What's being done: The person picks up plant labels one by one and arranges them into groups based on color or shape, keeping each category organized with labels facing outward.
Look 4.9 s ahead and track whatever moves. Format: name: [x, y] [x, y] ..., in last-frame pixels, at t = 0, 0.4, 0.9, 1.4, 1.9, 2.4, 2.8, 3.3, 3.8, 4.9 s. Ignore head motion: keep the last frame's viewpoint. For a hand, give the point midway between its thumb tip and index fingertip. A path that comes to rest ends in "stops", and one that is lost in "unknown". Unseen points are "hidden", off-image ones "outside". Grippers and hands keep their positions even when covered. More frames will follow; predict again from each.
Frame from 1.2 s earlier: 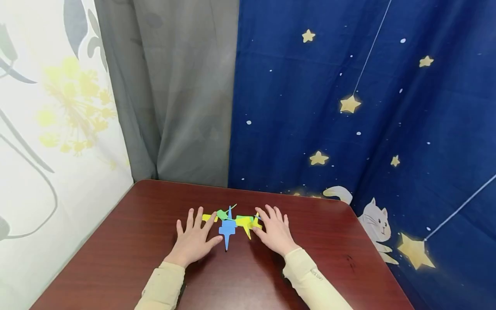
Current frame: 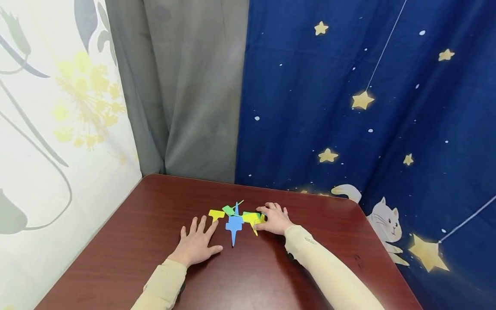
green plant label: [253, 215] [256, 216] [258, 218] [259, 216] [247, 212] [230, 209] [208, 214] [184, 224] [181, 231] [185, 231]
yellow plant label: [250, 220] [250, 220] [249, 219] [246, 219] [236, 219] stops
left hand: [214, 235] [213, 236] [211, 235] [209, 234] [199, 229] [186, 233] [177, 235] [165, 237] [165, 238] [176, 240]
right hand: [251, 219] [253, 221] [256, 221] [256, 218] [245, 214] [228, 209] [206, 215] [183, 225] [179, 231] [224, 210]

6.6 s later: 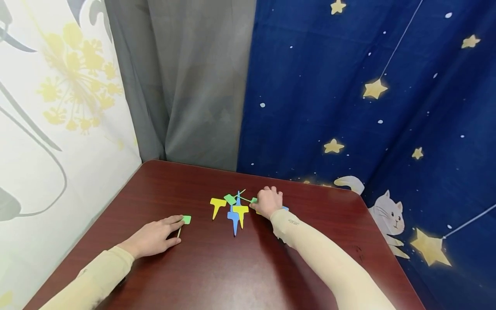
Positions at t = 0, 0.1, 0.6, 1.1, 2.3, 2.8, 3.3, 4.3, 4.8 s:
green plant label: [253, 201] [253, 201] [250, 201] [249, 202] [252, 203] [253, 204] [254, 204] [237, 203] [221, 209]
right hand: [250, 207] [249, 207] [247, 204] [247, 204] [247, 204] [248, 202] [250, 203] [234, 203] [216, 209]

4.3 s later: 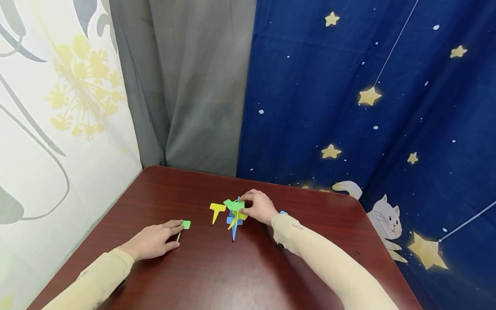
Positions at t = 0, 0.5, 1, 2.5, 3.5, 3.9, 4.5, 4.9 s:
green plant label: [237, 207] [221, 213] [202, 220] [190, 226] stops
green plant label: [229, 203] [229, 203] [229, 203] [229, 203] [229, 203] [229, 203] [236, 200] [238, 201]
right hand: [234, 207] [216, 213] [197, 220] [185, 225] [196, 210] [227, 197] [238, 205] [238, 200]

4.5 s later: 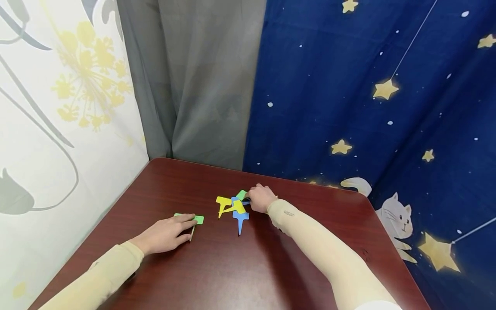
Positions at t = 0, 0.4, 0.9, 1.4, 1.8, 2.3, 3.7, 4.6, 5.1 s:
green plant label: [242, 195] [244, 196] [245, 195] [249, 194] [252, 194] [252, 194] [237, 199] [212, 219] [211, 221]
right hand: [244, 200] [245, 195] [242, 197] [245, 197] [247, 197] [248, 194] [233, 198] [207, 220] [207, 221]

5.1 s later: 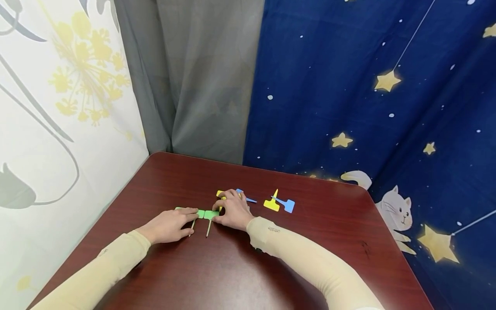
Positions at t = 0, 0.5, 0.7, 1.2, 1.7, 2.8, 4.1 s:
left hand: [190, 224] [190, 224] [191, 221] [200, 221] [205, 224] [207, 227] [206, 227]
right hand: [207, 216] [207, 214] [210, 205] [222, 190] [218, 194] [220, 195] [226, 197]

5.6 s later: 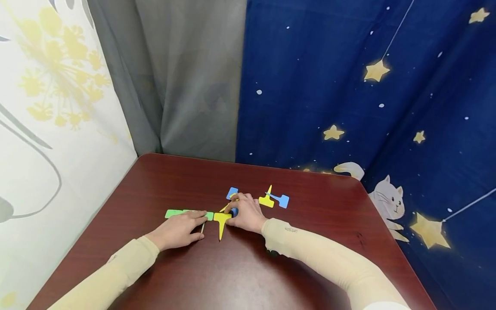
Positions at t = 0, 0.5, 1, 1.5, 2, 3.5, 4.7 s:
yellow plant label: [231, 202] [231, 202] [231, 202] [233, 199] [236, 196] [240, 192] [240, 189]
blue plant label: [235, 212] [235, 212] [235, 212] [237, 209] [242, 204] hidden [245, 201]
left hand: [200, 228] [200, 228] [201, 226] [210, 228] [218, 230] stops
right hand: [220, 218] [220, 218] [220, 216] [227, 212] [237, 203] [235, 194] [238, 188]

